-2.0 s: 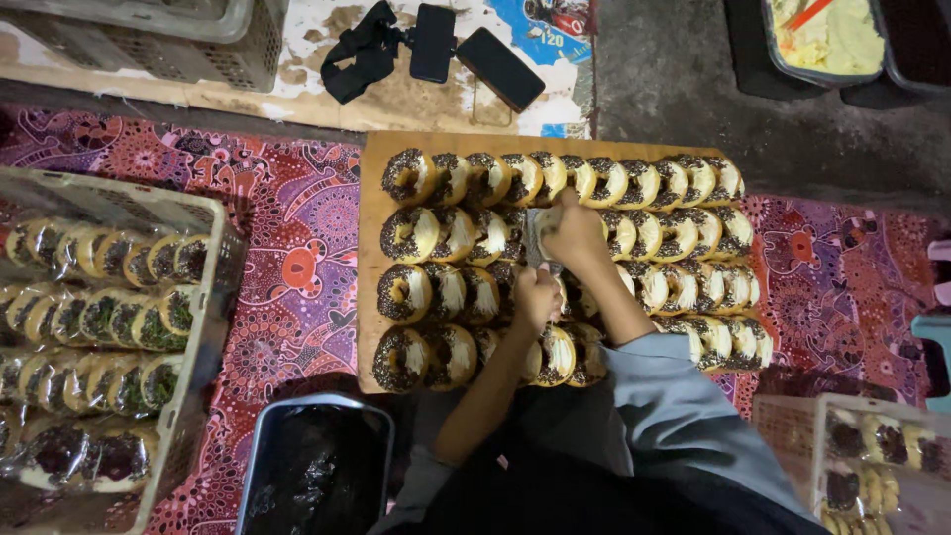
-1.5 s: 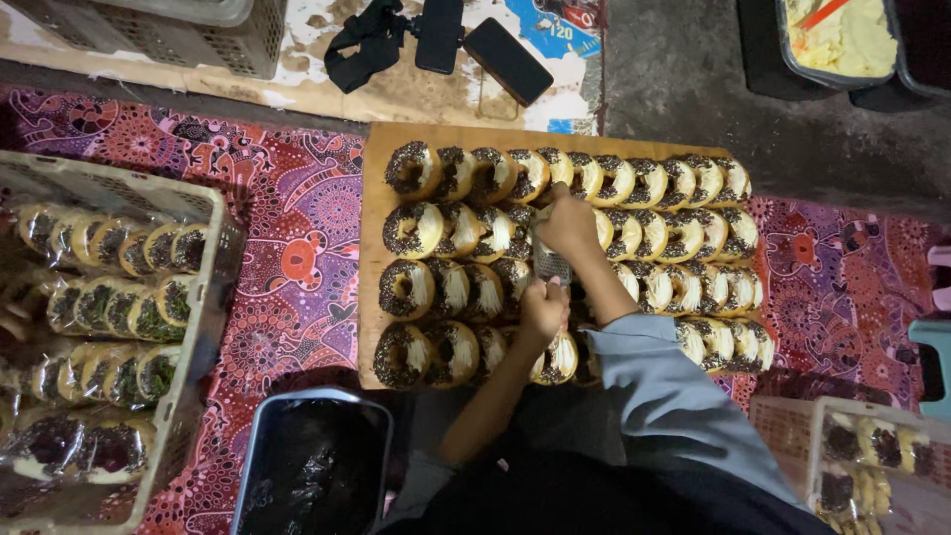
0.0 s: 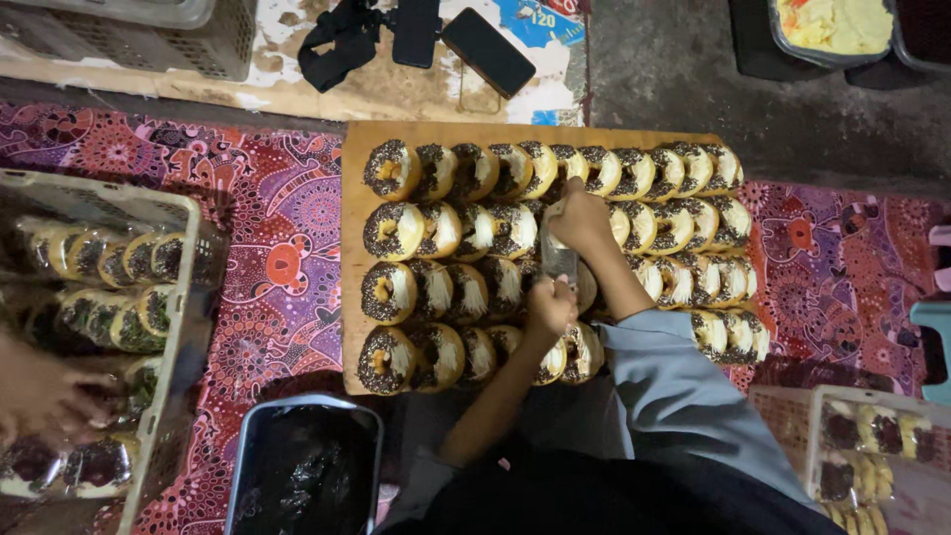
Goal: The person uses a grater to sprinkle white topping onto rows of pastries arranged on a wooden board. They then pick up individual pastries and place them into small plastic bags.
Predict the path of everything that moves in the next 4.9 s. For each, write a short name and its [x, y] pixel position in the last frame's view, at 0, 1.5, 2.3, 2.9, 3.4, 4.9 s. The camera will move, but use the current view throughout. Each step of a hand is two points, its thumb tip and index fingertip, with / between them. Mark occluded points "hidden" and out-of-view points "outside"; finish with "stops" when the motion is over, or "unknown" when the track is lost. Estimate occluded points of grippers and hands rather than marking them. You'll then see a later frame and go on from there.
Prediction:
metal hand grater: [557, 253] [601, 234] [619, 243] [622, 234] [655, 281] [670, 309]
white cheese block: [553, 217] [601, 196] [673, 212] [633, 213] [650, 202] [723, 219]
left hand: [565, 280]/[564, 294] [607, 258]/[607, 267] [622, 284]/[621, 296] [631, 258]/[629, 263] [660, 315]/[665, 333] [670, 344]/[678, 345]
right hand: [555, 215]/[568, 193] [604, 201]/[613, 180] [671, 211]/[688, 184] [642, 207]/[641, 187] [651, 192]/[651, 174] [718, 218]/[730, 193]

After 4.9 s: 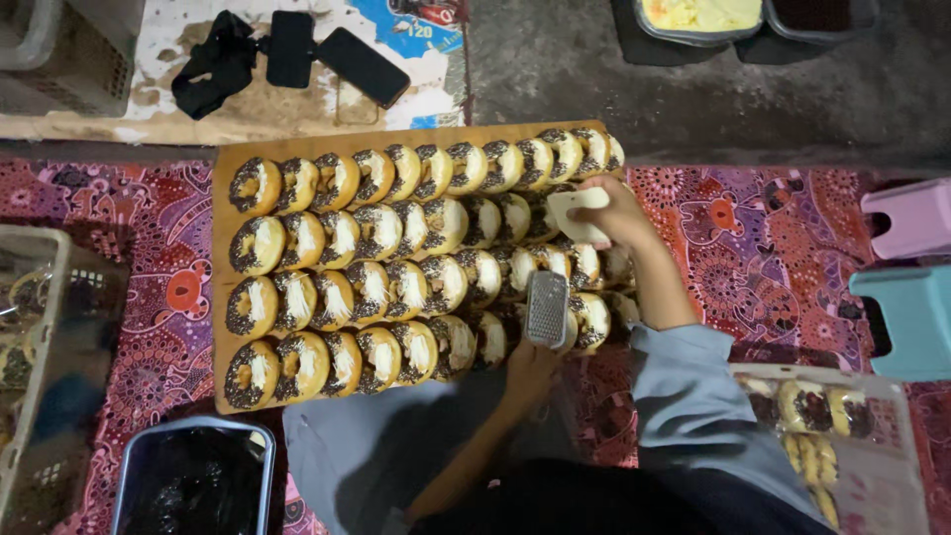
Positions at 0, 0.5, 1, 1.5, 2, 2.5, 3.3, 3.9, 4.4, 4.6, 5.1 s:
metal hand grater: [545, 308] [552, 242] [520, 227] [524, 238] [547, 294] [568, 299] [567, 240] [569, 222] [573, 231] [574, 233] [581, 277]
white cheese block: [576, 214] [614, 227] [532, 212] [526, 216] [544, 204] [670, 263] [641, 245] [580, 204] [577, 209] [574, 208] [577, 200]
left hand: [546, 343]/[557, 343] [556, 275]/[565, 282] [532, 252]/[545, 263] [536, 262]/[538, 269] [547, 331]/[553, 333] [567, 334]/[569, 349] [572, 277]/[575, 287] [582, 244]/[585, 270] [582, 250]/[576, 253] [584, 256]/[579, 255] [590, 315]/[599, 326]
right hand: [569, 214]/[581, 188] [610, 231]/[625, 199] [537, 209]/[539, 184] [528, 205]/[530, 190] [545, 199]/[545, 175] [700, 255]/[680, 229] [637, 248]/[656, 215] [581, 203]/[584, 173] [576, 204]/[577, 173] [575, 203]/[578, 176] [579, 189]/[582, 173]

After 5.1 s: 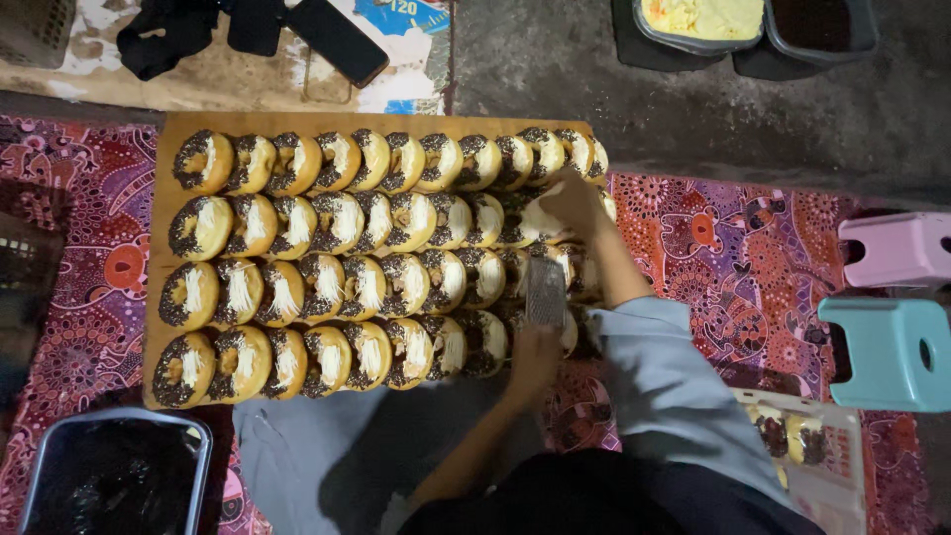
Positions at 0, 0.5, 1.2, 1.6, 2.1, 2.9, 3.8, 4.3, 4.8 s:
metal hand grater: [545, 293] [566, 231] [565, 248] [583, 270] [595, 220] [605, 255] [628, 244] [612, 224] [606, 229]
white cheese block: [545, 213] [585, 212] [560, 214] [594, 195] [612, 209] [597, 208] [684, 215] [643, 195] [620, 197]
left hand: [552, 332]/[561, 344] [578, 263]/[580, 283] [573, 276]/[578, 279] [586, 312]/[593, 320] [609, 255]/[608, 263] [608, 289]/[610, 302] [633, 279]/[635, 286] [619, 250]/[615, 257] [617, 253]/[607, 262]
right hand: [548, 201]/[553, 184] [584, 209]/[592, 186] [558, 198]/[568, 180] [594, 188]/[602, 170] [609, 204]/[621, 178] [590, 201]/[604, 180] [685, 204]/[706, 191] [647, 188]/[661, 171] [626, 188]/[634, 176]

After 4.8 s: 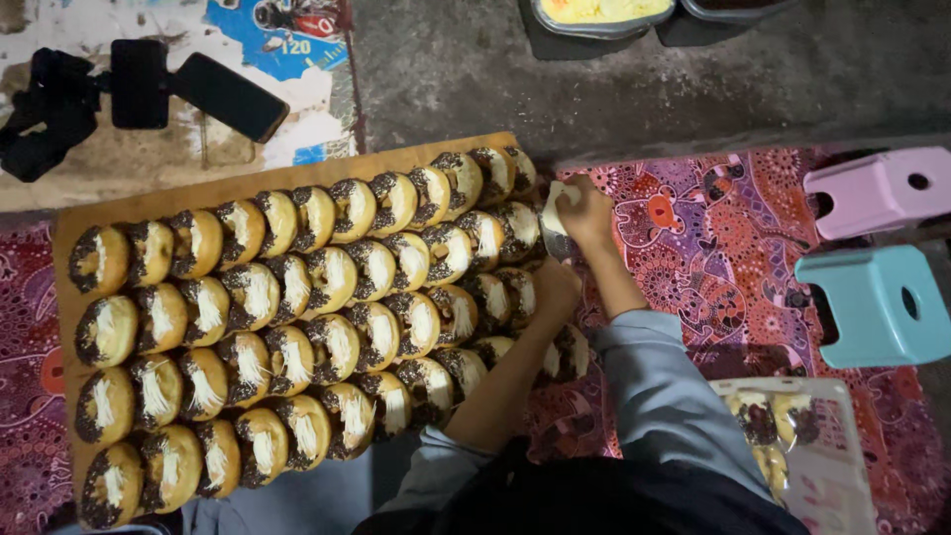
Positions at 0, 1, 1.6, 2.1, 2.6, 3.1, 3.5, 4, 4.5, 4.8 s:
metal hand grater: [554, 238] [564, 296] [453, 394] [247, 479] [82, 346] [106, 283] [108, 298] [139, 312] [163, 276] [166, 304]
white cheese block: [559, 207] [573, 196] [565, 280] [339, 347] [82, 298] [45, 262] [82, 244] [89, 243] [117, 233] [132, 241]
left hand: [569, 262]/[561, 271] [577, 328]/[580, 339] [460, 444]/[461, 444] [258, 520]/[282, 532] [107, 373]/[128, 388] [133, 302]/[152, 327] [127, 323]/[146, 331] [158, 346]/[175, 357] [185, 304]/[195, 320] [183, 334]/[194, 344]
right hand: [562, 197]/[569, 182] [582, 183]/[588, 169] [578, 270]/[561, 239] [338, 335]/[327, 308] [68, 289]/[83, 264] [39, 247]/[34, 231] [77, 228]/[73, 214] [78, 225]/[85, 207] [116, 223]/[110, 208] [132, 229]/[125, 214]

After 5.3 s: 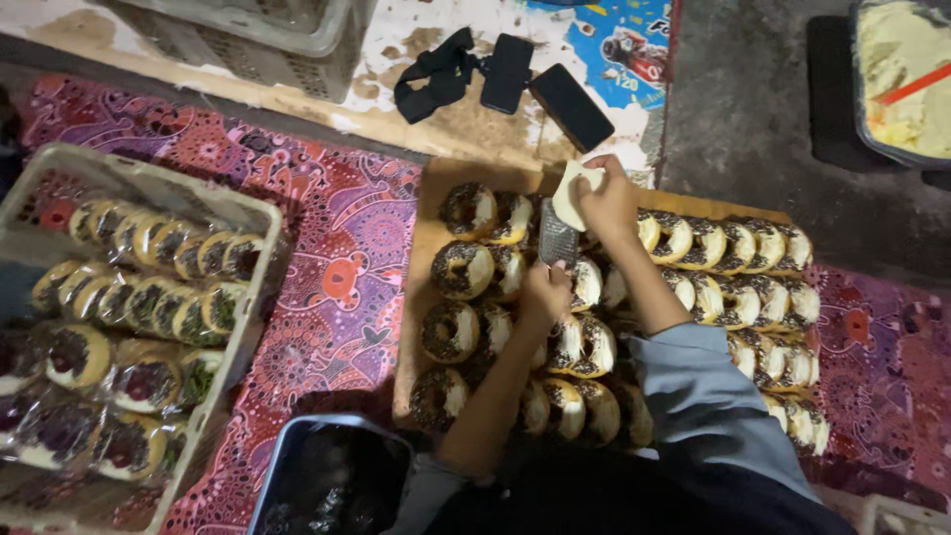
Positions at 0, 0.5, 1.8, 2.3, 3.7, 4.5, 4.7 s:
metal hand grater: [559, 233] [563, 235] [608, 237] [617, 280] [635, 289] [663, 240] [662, 247]
white cheese block: [574, 193] [571, 198] [617, 195] [617, 203] [649, 194] [687, 202] [676, 201]
left hand: [561, 262]/[560, 277] [573, 265]/[570, 281] [616, 265]/[611, 279] [621, 311]/[614, 322] [629, 321]/[629, 327] [675, 268]/[670, 285] [673, 274]/[668, 289]
right hand: [580, 181]/[590, 170] [581, 186]/[587, 176] [629, 184]/[634, 173] [628, 186]/[636, 177] [643, 206]/[656, 182] [682, 208]/[696, 186] [677, 208]/[683, 185]

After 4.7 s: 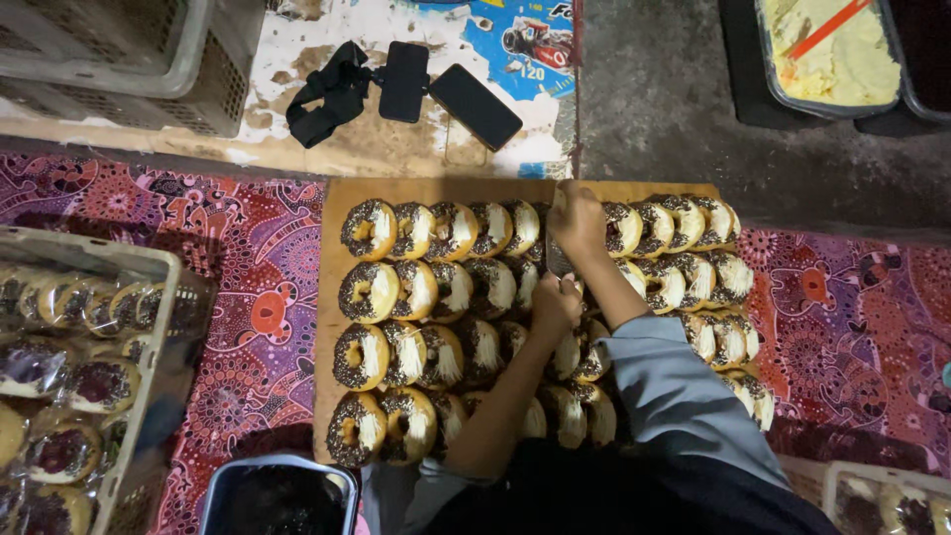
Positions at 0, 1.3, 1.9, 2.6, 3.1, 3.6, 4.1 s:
metal hand grater: [557, 248] [590, 240] [594, 260] [631, 236] [627, 244] [666, 277] [652, 237]
white cheese block: [559, 201] [629, 203] [593, 206] [668, 201] [630, 196] [669, 203] [667, 191]
left hand: [571, 274]/[571, 289] [595, 272]/[590, 281] [602, 284]/[596, 294] [641, 270]/[641, 284] [641, 263]/[635, 273] [667, 311]/[663, 316] [665, 259]/[658, 264]
right hand: [561, 208]/[562, 184] [628, 198]/[638, 174] [596, 200]/[595, 184] [670, 199]/[677, 178] [633, 192]/[635, 175] [675, 193]/[680, 180] [669, 193]/[672, 174]

